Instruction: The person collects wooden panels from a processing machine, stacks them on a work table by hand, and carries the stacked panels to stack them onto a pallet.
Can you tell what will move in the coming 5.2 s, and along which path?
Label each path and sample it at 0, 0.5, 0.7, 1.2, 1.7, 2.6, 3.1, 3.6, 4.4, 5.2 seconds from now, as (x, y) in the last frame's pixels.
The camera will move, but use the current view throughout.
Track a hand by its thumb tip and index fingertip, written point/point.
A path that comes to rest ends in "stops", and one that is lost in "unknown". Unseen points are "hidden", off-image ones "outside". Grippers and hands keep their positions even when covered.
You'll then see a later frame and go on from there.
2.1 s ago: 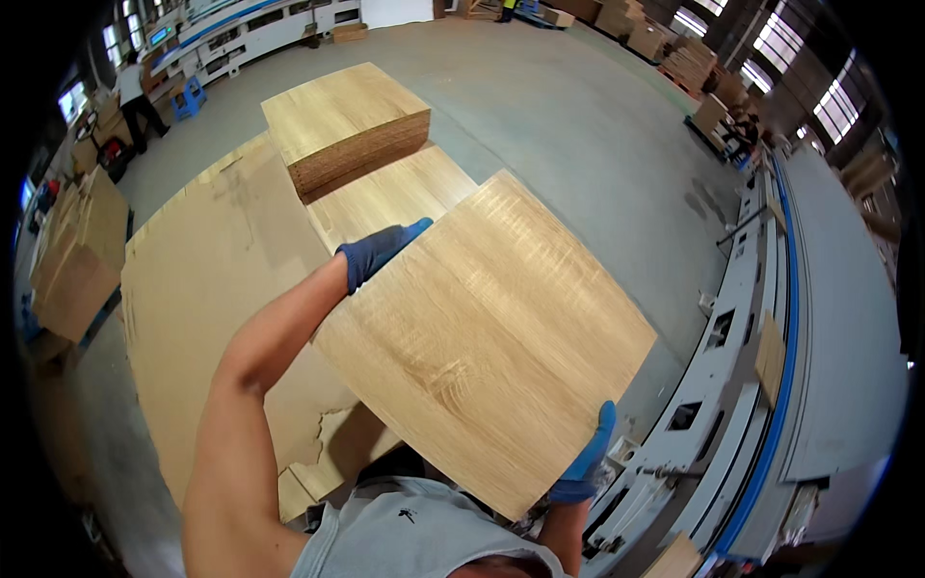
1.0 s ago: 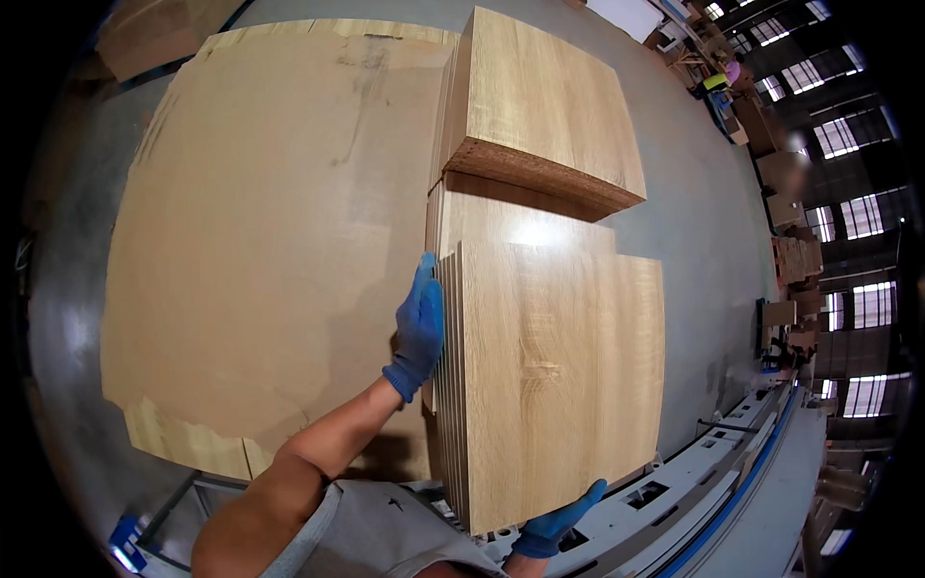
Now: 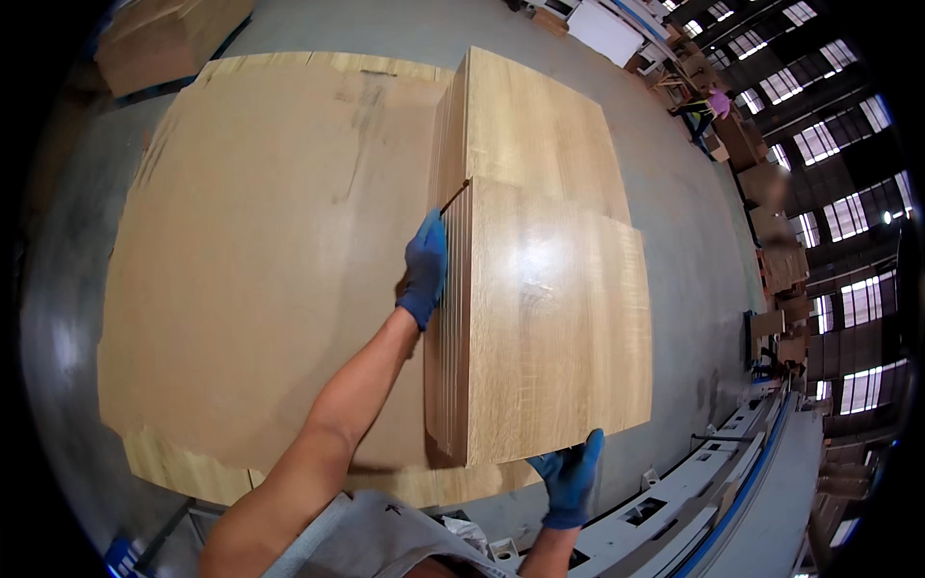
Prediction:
stack of light wood panels: (549, 321) (551, 318) (542, 310) (541, 314) (541, 317) (539, 313) (541, 313) (546, 326) outside outside
left hand: (439, 223)/(437, 212) (437, 277)/(434, 257) (435, 275)/(432, 256) (435, 273)/(433, 254) (444, 314)/(439, 290) (442, 314)/(439, 282) (438, 312)/(438, 282) (476, 345)/(445, 297) (458, 520)/(479, 492) outside
right hand: (606, 436)/(580, 419) (652, 323)/(632, 325) (643, 321)/(621, 319) (643, 321)/(619, 318) (643, 317)/(622, 317) (644, 340)/(620, 341) (640, 338)/(617, 340) (647, 335)/(626, 337) outside outside

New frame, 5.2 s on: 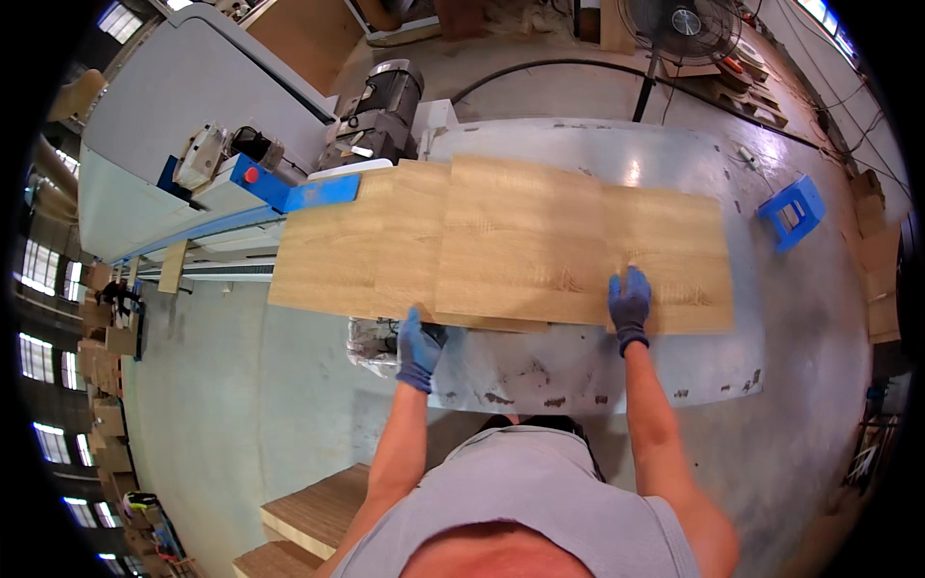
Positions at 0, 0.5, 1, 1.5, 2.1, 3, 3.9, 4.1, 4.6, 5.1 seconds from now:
stack of light wood panels: (520, 243) (524, 248) (500, 259) (498, 268) (498, 268) (497, 258) (517, 265) (550, 267) (523, 246) (520, 235)
light wood panel: (668, 260) (656, 243) (656, 243) (667, 252) (678, 242) (587, 273) hidden hidden hidden hidden
light wood panel: hidden hidden (218, 233) (218, 233) (218, 233) (218, 233) (377, 245) (425, 242) hidden hidden
left hand: (410, 311)/(426, 305) (448, 329)/(477, 333) (448, 335)/(457, 348) (553, 318)/(558, 321) (620, 285)/(603, 275) (462, 328)/(475, 332) (388, 303)/(390, 296) (449, 322)/(455, 318) (462, 327)/(471, 341) (480, 348)/(485, 353)
right hand: (617, 278)/(634, 265) (596, 277)/(606, 262) (551, 297)/(556, 284) (706, 288)/(731, 282) (717, 291)/(725, 299) (596, 284)/(603, 296) (591, 277)/(593, 261) (592, 266)/(593, 260) (597, 254)/(595, 261) (590, 243)/(587, 246)

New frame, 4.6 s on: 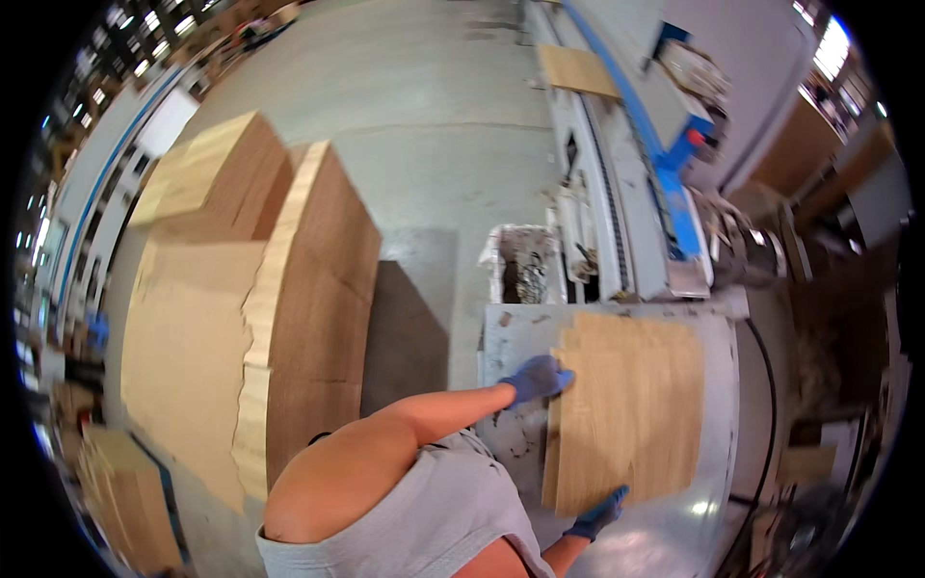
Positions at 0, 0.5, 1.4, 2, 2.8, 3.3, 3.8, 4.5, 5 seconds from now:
stack of light wood panels: (629, 412) (634, 404) (629, 388) (621, 403) (626, 419) (634, 451) (635, 406) (617, 410) (613, 412)
light wood panel: (578, 69) (578, 69) (578, 69) (578, 69) (641, 264) (638, 307) hidden hidden hidden
light wood panel: hidden (563, 57) (563, 57) (563, 57) (563, 57) (563, 57) (563, 57) (563, 57) (650, 242)
left hand: (568, 374)/(551, 380) (544, 389)/(536, 392) (498, 415)/(490, 420) (500, 425)/(490, 426) (599, 302)/(597, 309) (597, 359)/(588, 364) (561, 388)/(551, 387) (550, 276)/(552, 283) (582, 240)/(587, 245)
right hand: (627, 487)/(617, 483) (636, 478)/(629, 473) (631, 470)/(625, 464) (625, 472)/(626, 467) (628, 483)/(622, 475) (635, 479)/(625, 470) (634, 478)/(630, 463) (628, 484)/(621, 479) (624, 489)/(621, 485)

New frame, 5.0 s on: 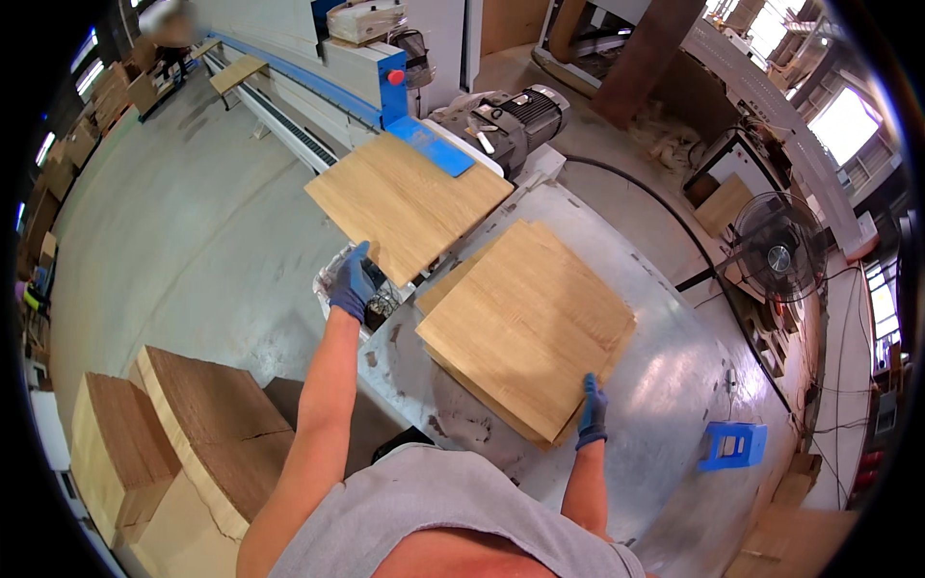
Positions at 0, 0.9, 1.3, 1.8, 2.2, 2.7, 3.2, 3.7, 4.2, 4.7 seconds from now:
stack of light wood panels: (523, 329) (533, 331) (533, 332) (522, 324) (513, 373) (475, 455) (465, 451) (528, 391) (532, 378) (546, 381)
left hand: (366, 242)/(375, 242) (470, 322)/(461, 318) (491, 280)/(469, 265) (480, 290)/(465, 271) (453, 377)/(432, 360) (406, 484)/(401, 470) (407, 481)/(403, 458) (466, 502)/(415, 454) (486, 488)/(472, 462) (500, 494)/(443, 457)
right hand: (589, 376)/(585, 374) (597, 377)/(588, 371) (595, 378)/(589, 373) (586, 368)/(582, 363) (587, 385)/(580, 379) (551, 443)/(542, 430) (561, 402)/(551, 390) (662, 373)/(657, 345) (672, 360)/(668, 340) (671, 364)/(665, 345)

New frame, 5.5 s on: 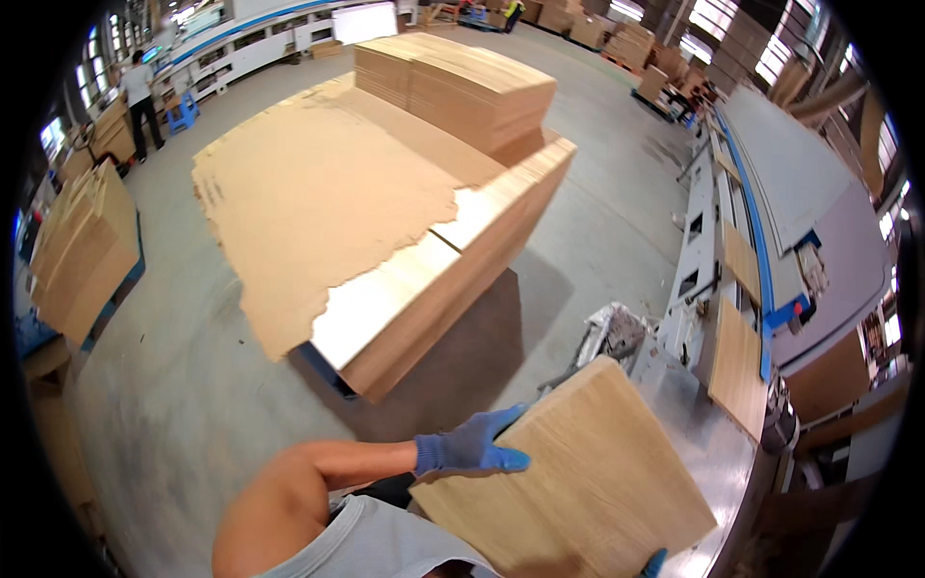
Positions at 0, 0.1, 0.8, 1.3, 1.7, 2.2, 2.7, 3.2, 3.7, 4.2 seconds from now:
stack of light wood panels: (578, 484) (506, 462) (195, 276) (208, 173) (260, 122) (334, 99) stops
left hand: (524, 464)/(527, 409) (447, 440)/(441, 389) (168, 264)/(183, 266) (194, 172)/(201, 179) (252, 112)/(258, 121) (321, 87)/(322, 96) (324, 97)/(329, 101) (330, 97)/(328, 100) (314, 95)/(322, 103) (293, 104)/(306, 107)
right hand: (661, 556)/(652, 543) (627, 524)/(613, 509) (309, 272)/(310, 275) (287, 175)/(290, 186) (321, 128)/(323, 139) (382, 93)/(381, 102) (349, 119)/(358, 131) (347, 118)/(353, 127) (353, 142)/(353, 147) (346, 148)/(355, 149)

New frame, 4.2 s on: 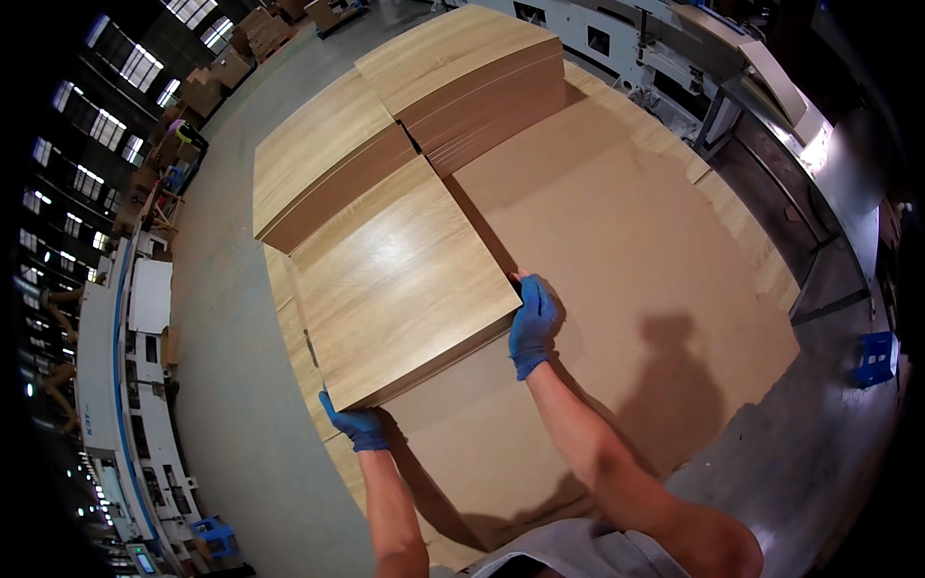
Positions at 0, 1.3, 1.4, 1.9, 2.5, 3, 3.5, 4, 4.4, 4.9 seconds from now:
stack of light wood panels: (402, 282) (394, 289) (392, 290) (401, 278) (405, 277) (386, 270) stops
left hand: (321, 395)/(330, 372) (340, 393)/(339, 377) (343, 393)/(340, 378) (349, 390)/(345, 372) (340, 389)/(341, 371) (383, 456)/(377, 446) (689, 343)/(677, 332) (771, 205)/(763, 196) (788, 148)/(778, 147) (753, 88)/(752, 96)
right hand: (529, 280)/(522, 270) (533, 270)/(517, 271) (534, 271)/(519, 272) (537, 271)/(528, 267) (532, 273)/(525, 277) (762, 321)/(761, 312) (832, 351)/(829, 348) (854, 278)/(852, 274) (845, 209)/(849, 211) (836, 187)/(839, 192)

